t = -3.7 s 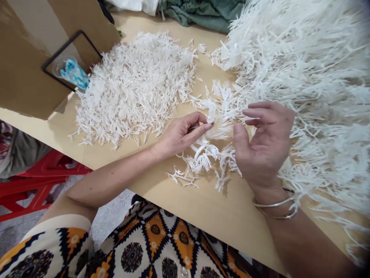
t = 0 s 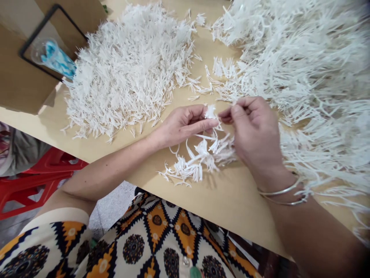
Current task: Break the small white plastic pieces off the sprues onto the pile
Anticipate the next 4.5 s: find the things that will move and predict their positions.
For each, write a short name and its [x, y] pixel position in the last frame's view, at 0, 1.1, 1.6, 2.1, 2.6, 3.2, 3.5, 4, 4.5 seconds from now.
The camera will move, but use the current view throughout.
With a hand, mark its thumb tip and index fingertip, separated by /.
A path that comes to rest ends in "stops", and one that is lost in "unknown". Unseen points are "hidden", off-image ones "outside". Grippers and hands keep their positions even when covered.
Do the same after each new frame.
white plastic branched sprue: [202, 147] [199, 148] [198, 147] [198, 148] [203, 155] [199, 152] [196, 152] [198, 154] [202, 154]
left hand: [227, 123]/[207, 128] [233, 125]/[204, 129] [228, 122]/[209, 127] [225, 120]/[207, 127] [233, 134]/[218, 136] [220, 128]/[208, 128] [212, 124]/[205, 125] [218, 130]/[207, 129] [216, 121]/[212, 123]
right hand: [231, 106]/[232, 109] [237, 107]/[237, 101] [217, 118]/[221, 118] [219, 116]/[223, 115] [232, 106]/[240, 104] [221, 119]/[222, 120] [218, 116]/[221, 118] [234, 105]/[236, 105] [242, 101]/[231, 94]

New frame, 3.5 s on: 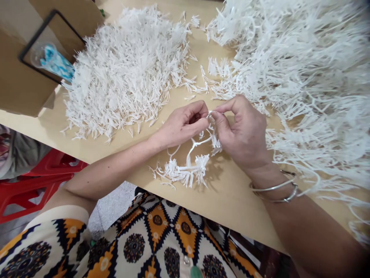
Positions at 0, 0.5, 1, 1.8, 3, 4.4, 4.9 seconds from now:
left hand: [208, 122]/[200, 123] [213, 128]/[203, 127] [211, 119]/[207, 121] [217, 125]/[214, 127] [215, 109]/[199, 119] [219, 113]/[197, 127] [218, 115]/[207, 126]
right hand: [212, 114]/[215, 117] [228, 103]/[230, 103] [234, 99]/[224, 93] [227, 105]/[240, 100] [210, 111]/[210, 109] [211, 115]/[221, 98] [230, 100]/[236, 88]

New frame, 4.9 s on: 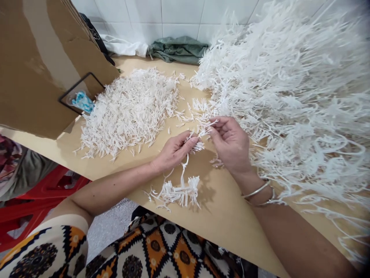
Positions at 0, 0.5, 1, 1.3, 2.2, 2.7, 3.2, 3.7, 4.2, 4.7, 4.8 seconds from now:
white plastic branched sprue: [184, 167] [183, 164] [183, 166] [186, 167] [186, 169] [187, 168] [187, 171] [189, 160] [188, 161] [188, 163] [189, 164]
left hand: [200, 139]/[195, 147] [197, 136]/[189, 147] [200, 141]/[196, 149] [200, 139]/[197, 147] [204, 144]/[192, 151] [204, 144]/[190, 151] [207, 153]/[202, 155] [197, 132]/[191, 132] [197, 132]/[190, 135] [201, 138]/[191, 139] [201, 140]/[193, 140]
right hand: [210, 128]/[212, 120] [198, 136]/[199, 136] [200, 135]/[202, 134] [213, 125]/[216, 128] [205, 133]/[208, 134] [203, 133]/[208, 136] [205, 133]/[211, 136] [204, 130]/[206, 125] [201, 133]/[202, 132] [200, 136]/[204, 137] [200, 137]/[205, 137]

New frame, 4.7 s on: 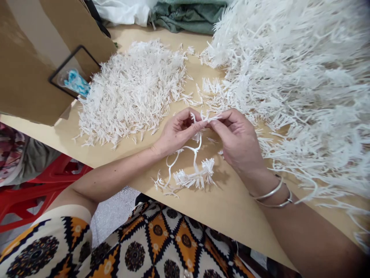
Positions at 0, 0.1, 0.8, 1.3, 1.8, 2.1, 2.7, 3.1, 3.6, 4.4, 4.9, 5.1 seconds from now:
white plastic branched sprue: [194, 152] [196, 153] [198, 148] [197, 152] [198, 160] [200, 153] [200, 155] [201, 156] [201, 155] [199, 150] [189, 143] [194, 138]
left hand: [212, 124]/[200, 125] [212, 126]/[201, 127] [206, 115]/[196, 121] [212, 121]/[200, 124] [215, 130]/[205, 131] [210, 120]/[199, 124] [213, 127]/[203, 130] [216, 125]/[204, 128] [212, 123]/[201, 127] [204, 115]/[197, 119] [188, 102]/[186, 109] [188, 104]/[187, 103]
right hand: [209, 122]/[214, 123] [209, 123]/[216, 123] [207, 124]/[207, 118] [201, 125]/[206, 125] [220, 113]/[224, 111] [204, 125]/[207, 120] [205, 125]/[211, 127] [224, 109]/[216, 110] [210, 126]/[207, 124] [226, 112]/[220, 107] [209, 122]/[211, 122] [215, 116]/[221, 116]

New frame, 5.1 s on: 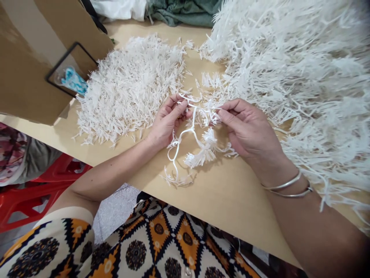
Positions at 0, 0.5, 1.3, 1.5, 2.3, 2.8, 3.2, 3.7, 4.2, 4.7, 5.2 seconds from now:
white plastic branched sprue: [193, 135] [190, 141] [185, 151] [185, 151] [190, 154] [190, 152] [190, 152] [186, 147] [190, 150] [191, 155] [191, 150]
left hand: [186, 100]/[186, 99] [209, 120]/[203, 111] [207, 125]/[200, 129] [208, 126]/[199, 130] [212, 127]/[202, 134] [208, 123]/[197, 131] [205, 122]/[195, 130] [206, 117]/[192, 125] [213, 124]/[199, 129] [218, 130]/[206, 134] [213, 121]/[201, 128]
right hand: [214, 112]/[221, 111] [214, 111]/[220, 113] [205, 123]/[203, 117] [205, 124]/[205, 122] [218, 114]/[215, 108] [207, 124]/[207, 123] [207, 122]/[205, 126] [203, 119]/[197, 124] [209, 123]/[210, 122] [221, 107]/[219, 106] [209, 121]/[207, 120]

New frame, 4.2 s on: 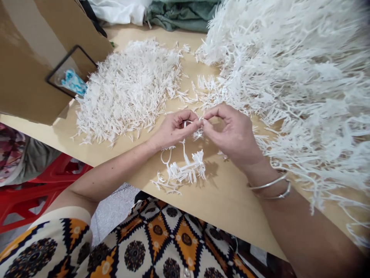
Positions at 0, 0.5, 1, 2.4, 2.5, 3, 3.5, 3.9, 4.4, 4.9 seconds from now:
left hand: [206, 124]/[194, 129] [211, 129]/[201, 134] [207, 121]/[196, 128] [206, 124]/[200, 128] [201, 117]/[199, 120] [201, 115]/[196, 120] [204, 121]/[194, 126] [201, 114]/[193, 120] [204, 122]/[195, 126] [199, 113]/[195, 119]
right hand: [203, 123]/[205, 122] [215, 108]/[214, 107] [203, 121]/[202, 121] [224, 108]/[222, 105] [219, 109]/[217, 99] [204, 118]/[205, 121] [220, 107]/[221, 112] [211, 112]/[205, 104] [214, 113]/[211, 114] [211, 114]/[207, 98]

